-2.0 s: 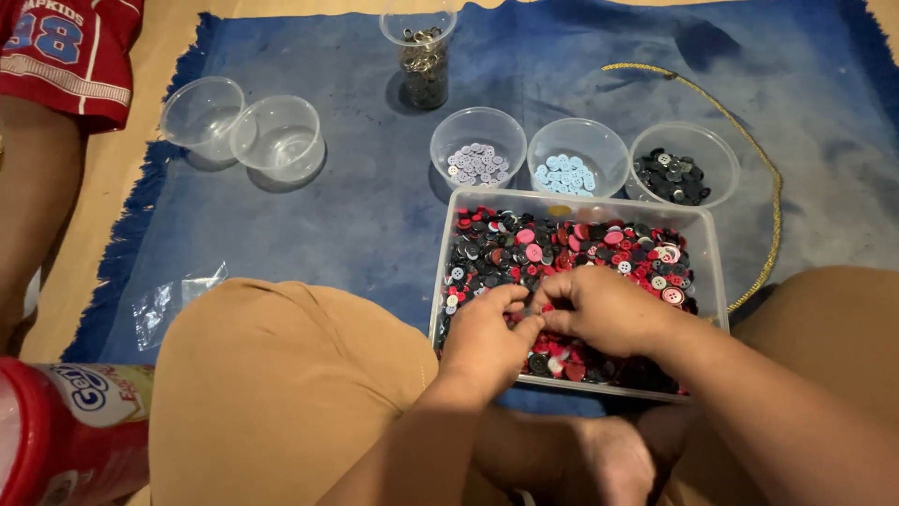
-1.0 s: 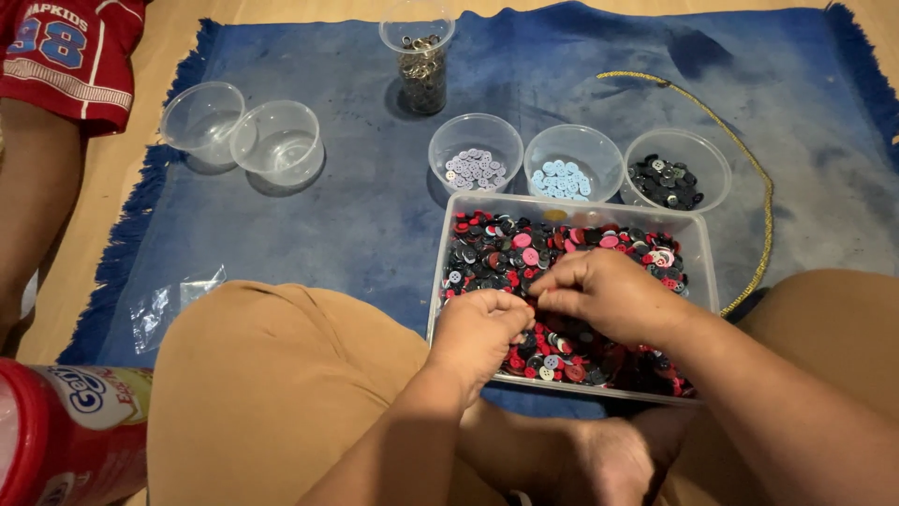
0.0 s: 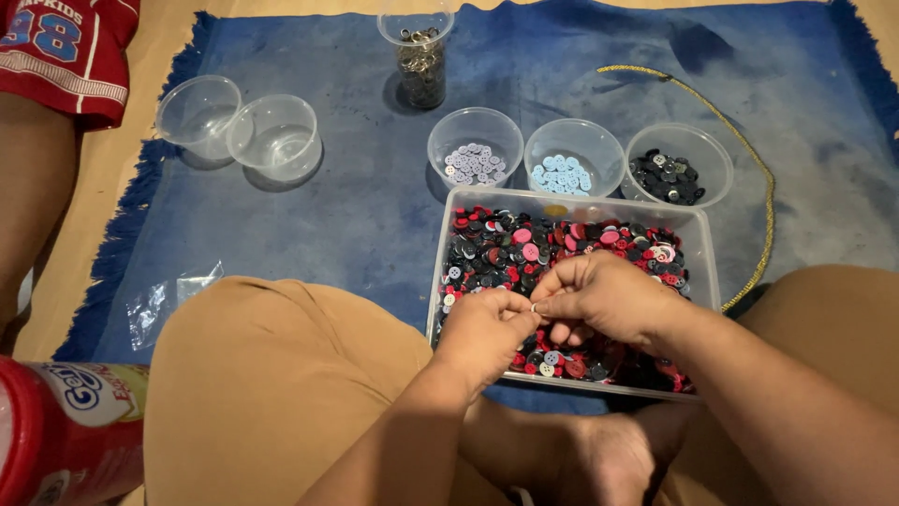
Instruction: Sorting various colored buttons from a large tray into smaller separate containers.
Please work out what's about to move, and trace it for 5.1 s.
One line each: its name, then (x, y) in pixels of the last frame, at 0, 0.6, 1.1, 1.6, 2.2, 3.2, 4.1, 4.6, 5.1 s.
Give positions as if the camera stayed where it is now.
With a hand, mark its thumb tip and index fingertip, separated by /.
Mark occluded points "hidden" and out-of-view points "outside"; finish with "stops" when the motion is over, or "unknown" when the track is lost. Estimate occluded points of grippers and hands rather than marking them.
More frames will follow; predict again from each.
right hand: (545, 309)/(540, 306) (589, 298)/(586, 292) (559, 324)/(564, 327) (568, 295)/(562, 295) (622, 270)/(616, 266) (651, 215)/(641, 217) (602, 299)/(597, 293) (678, 190)/(683, 175) (604, 272)/(594, 263)

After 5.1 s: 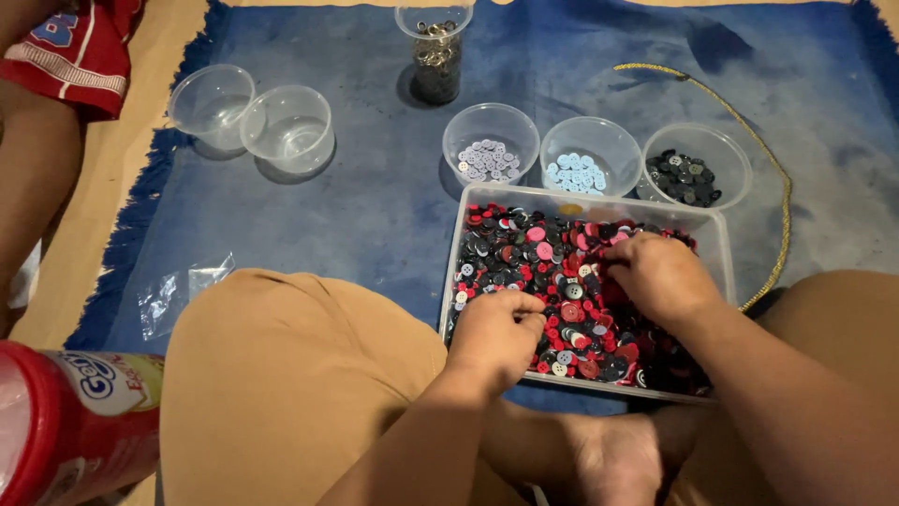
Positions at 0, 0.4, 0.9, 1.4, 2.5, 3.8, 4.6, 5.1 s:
cream white button: hidden hidden hidden (544, 310) (540, 313) (613, 239) (687, 206) (625, 235)
left hand: (536, 326)/(541, 317) (535, 320)/(538, 311) (538, 325)/(540, 314) (542, 325)/(537, 307) (538, 324)/(538, 320) (548, 306)/(542, 312) (539, 309)/(540, 315) (535, 312)/(541, 313)
right hand: (616, 274)/(606, 264) (642, 255)/(637, 256) (615, 253)/(600, 234) (561, 311)/(558, 314) (557, 313)/(548, 315) (628, 224)/(620, 228) (702, 201)/(699, 190) (642, 235)/(639, 223)

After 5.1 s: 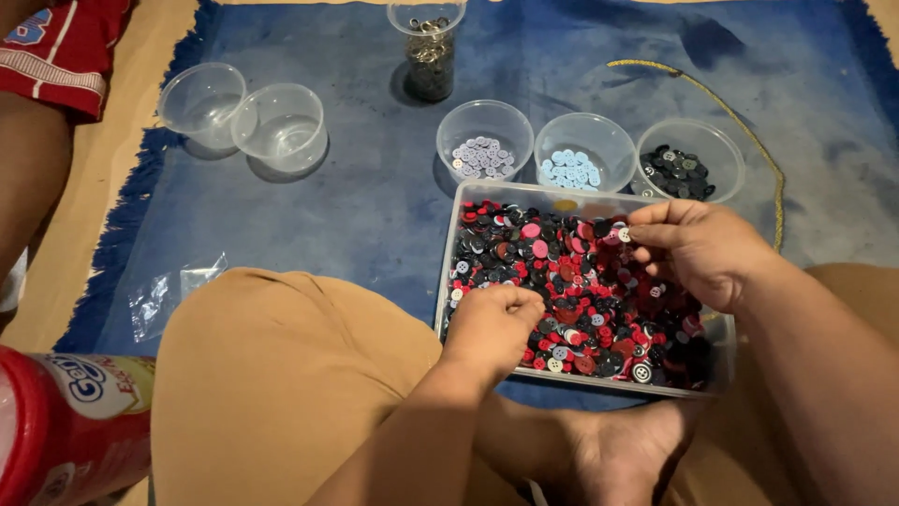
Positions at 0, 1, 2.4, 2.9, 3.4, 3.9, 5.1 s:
cream white button: (624, 233) (599, 246) stops
right hand: (640, 233)/(637, 221) (643, 271)/(643, 261) (616, 284)/(620, 286) (577, 190)/(578, 200) (575, 261)/(580, 258) (650, 235)/(640, 227) (570, 324)/(544, 296)

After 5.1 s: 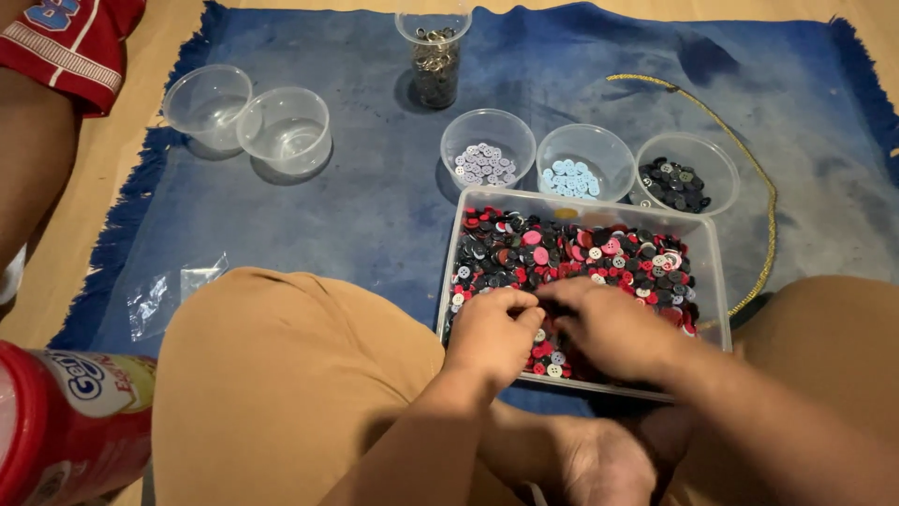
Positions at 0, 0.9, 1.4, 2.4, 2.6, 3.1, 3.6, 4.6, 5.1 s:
light blue button: hidden hidden (567, 356) (567, 356) (567, 356) (567, 356) (589, 332) (628, 287) hidden
left hand: (539, 315)/(536, 307) (535, 319)/(539, 309) (547, 323)/(545, 314) (539, 335)/(539, 322) (537, 338)/(537, 322) (535, 349)/(541, 325) (524, 334)/(544, 303) (540, 354)/(548, 343) (529, 313)/(538, 318)
right hand: (562, 326)/(537, 298) (574, 344)/(574, 331) (572, 304)/(568, 311) (605, 267)/(597, 266) (582, 238)/(574, 237) (562, 217)/(564, 213) (565, 376)/(557, 350) (627, 277)/(637, 270) (598, 226)/(597, 221)

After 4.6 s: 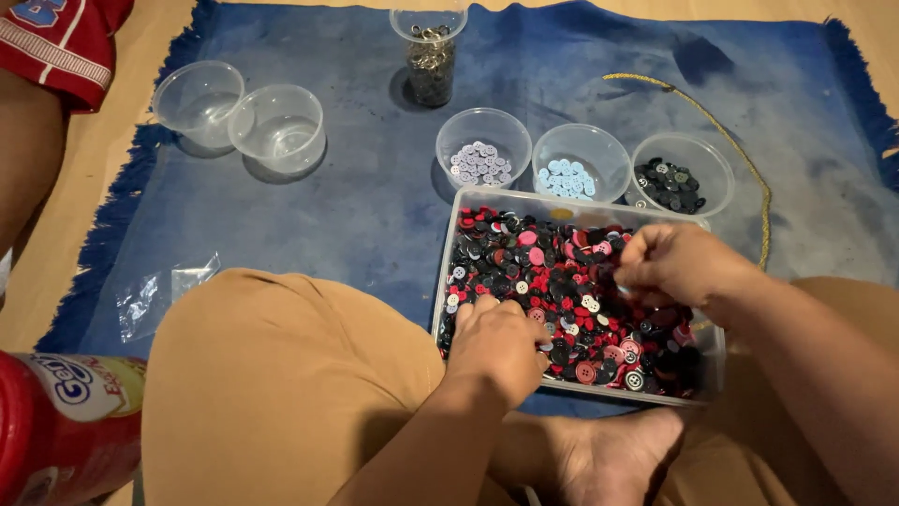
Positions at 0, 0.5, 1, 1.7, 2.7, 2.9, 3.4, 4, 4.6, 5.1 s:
left hand: (535, 356)/(543, 346) (524, 315)/(533, 321) (527, 332)/(535, 336) (525, 331)/(531, 303) (522, 326)/(536, 330) (521, 325)/(534, 327) (512, 322)/(525, 318) (510, 322)/(525, 311) (516, 322)/(523, 290) (532, 334)/(539, 303)
right hand: (623, 280)/(633, 273) (594, 229)/(593, 223) (559, 352)/(556, 346) (543, 337)/(546, 338) (568, 321)/(558, 320) (551, 329)/(541, 328) (537, 350)/(533, 350) (577, 322)/(575, 318) (545, 291)/(546, 291) (601, 239)/(596, 243)

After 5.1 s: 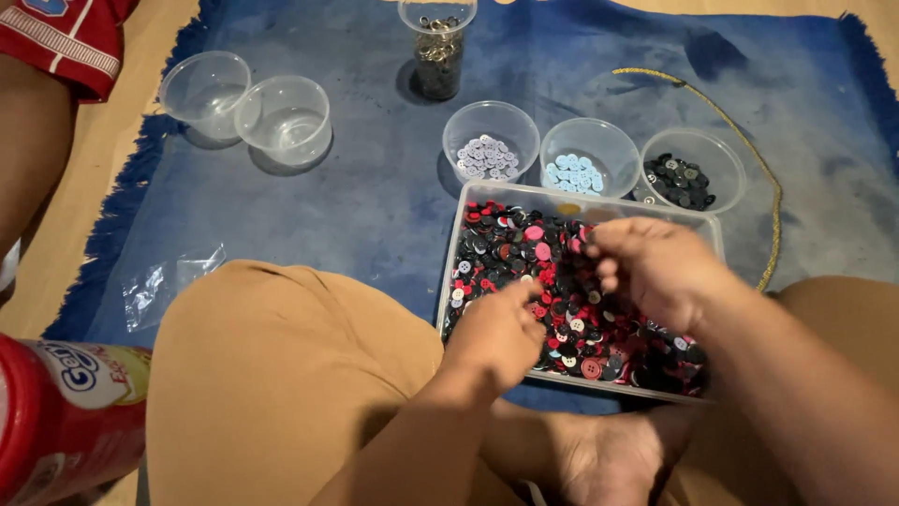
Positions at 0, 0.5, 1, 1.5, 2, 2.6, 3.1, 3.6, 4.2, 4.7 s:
black button: hidden hidden hidden hidden (608, 277) (549, 318) hidden hidden hidden hidden
left hand: (531, 328)/(538, 297) (534, 356)/(544, 342) (531, 364)/(542, 363) (535, 354)/(547, 357) (543, 342)/(551, 347) (546, 330)/(544, 335) (538, 323)/(547, 338) (530, 333)/(539, 338) (537, 330)/(543, 334) (540, 331)/(546, 332)
right hand: (601, 231)/(596, 235) (605, 278)/(597, 280) (674, 226)/(671, 216) (611, 310)/(604, 299) (613, 267)/(601, 269) (549, 318)/(549, 320) (592, 273)/(597, 282) (629, 269)/(620, 266) (606, 282)/(605, 285) (580, 277)/(563, 285)

